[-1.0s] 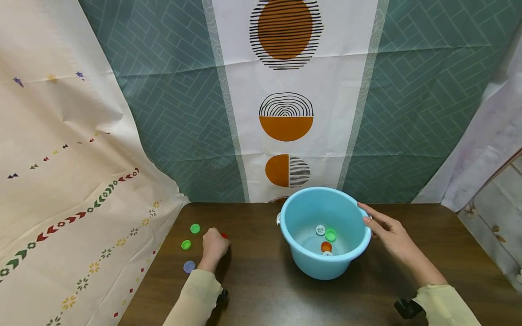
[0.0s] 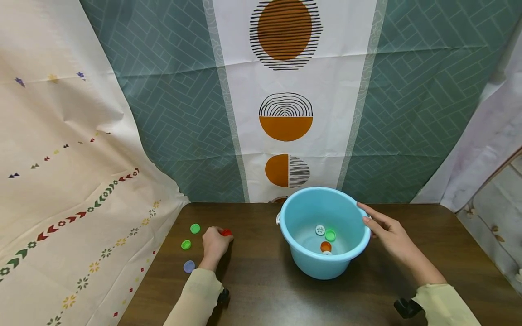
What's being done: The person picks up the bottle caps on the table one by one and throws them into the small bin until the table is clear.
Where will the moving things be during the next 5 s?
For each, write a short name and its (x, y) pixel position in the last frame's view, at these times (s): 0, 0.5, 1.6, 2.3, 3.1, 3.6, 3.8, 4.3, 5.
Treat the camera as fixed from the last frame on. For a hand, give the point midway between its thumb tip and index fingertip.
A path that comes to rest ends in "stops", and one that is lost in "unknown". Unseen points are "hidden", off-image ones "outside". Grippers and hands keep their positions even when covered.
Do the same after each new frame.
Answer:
red bottle cap: (226, 233) (227, 225) (234, 207) (242, 197) (256, 192) (264, 190) (266, 190) (273, 190) (284, 190)
left hand: (225, 236) (226, 226) (234, 207) (242, 197) (256, 192) (265, 190) (267, 191) (273, 191) (285, 191)

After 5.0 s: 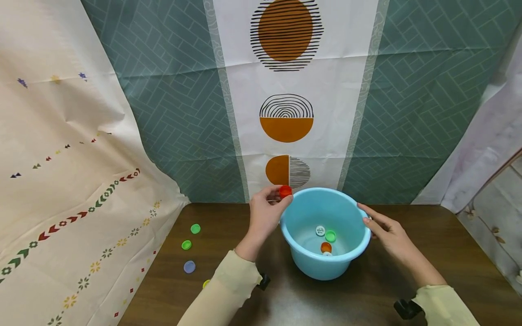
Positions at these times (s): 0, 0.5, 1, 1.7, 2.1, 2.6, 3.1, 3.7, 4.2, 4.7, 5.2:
red bottle cap: (285, 191) (296, 193) (302, 197) (303, 198) (300, 241) stops
light green bottle cap: (195, 228) (195, 228) (195, 228) (195, 228) (195, 228) (195, 228) (195, 228) (195, 228) (195, 228) (195, 228) (205, 227)
left hand: (285, 192) (297, 194) (304, 198) (305, 199) (303, 197) (296, 196) (264, 206) (220, 207) (203, 217) (205, 223) (209, 227)

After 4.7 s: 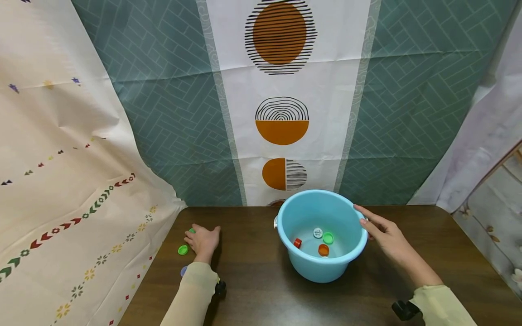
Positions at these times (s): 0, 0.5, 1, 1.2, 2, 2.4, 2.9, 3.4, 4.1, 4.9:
light green bottle cap: (193, 231) (202, 230) (212, 230) (213, 230) (218, 223) (223, 216) (232, 206) (241, 196) (253, 192) (268, 190)
left hand: (202, 227) (206, 231) (208, 231) (209, 231) (217, 224) (223, 216) (232, 206) (242, 196) (253, 192) (268, 191)

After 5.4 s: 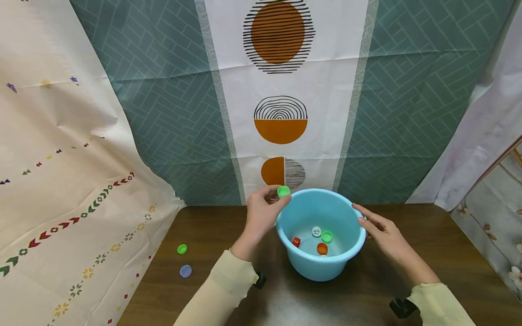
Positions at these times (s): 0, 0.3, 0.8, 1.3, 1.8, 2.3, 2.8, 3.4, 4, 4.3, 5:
light green bottle cap: (283, 192) (292, 194) (302, 197) (306, 199) (308, 199) hidden hidden hidden hidden hidden hidden
left hand: (285, 193) (293, 194) (303, 197) (307, 200) (310, 200) (308, 198) (297, 199) (252, 198) (199, 218) (188, 231) (190, 237)

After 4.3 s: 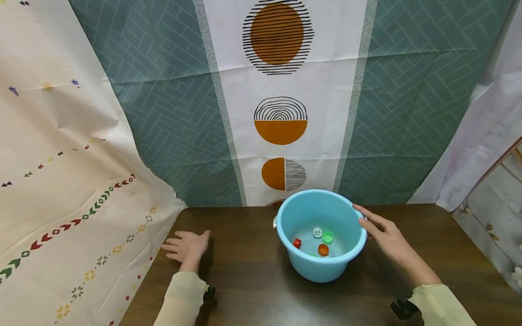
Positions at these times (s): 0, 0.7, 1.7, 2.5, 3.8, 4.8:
lime green bottle cap: hidden hidden hidden (207, 235) (219, 211) (236, 201)
left hand: (188, 232) (191, 239) (199, 245) (203, 241) (220, 211) (237, 200)

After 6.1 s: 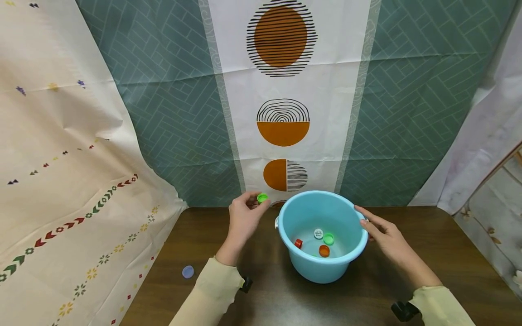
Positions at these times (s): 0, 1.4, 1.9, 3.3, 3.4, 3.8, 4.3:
lime green bottle cap: (263, 197) (291, 205) (304, 207) (307, 250) stops
left hand: (264, 199) (294, 205) (306, 207) (292, 204) (285, 205) (246, 209) (201, 229)

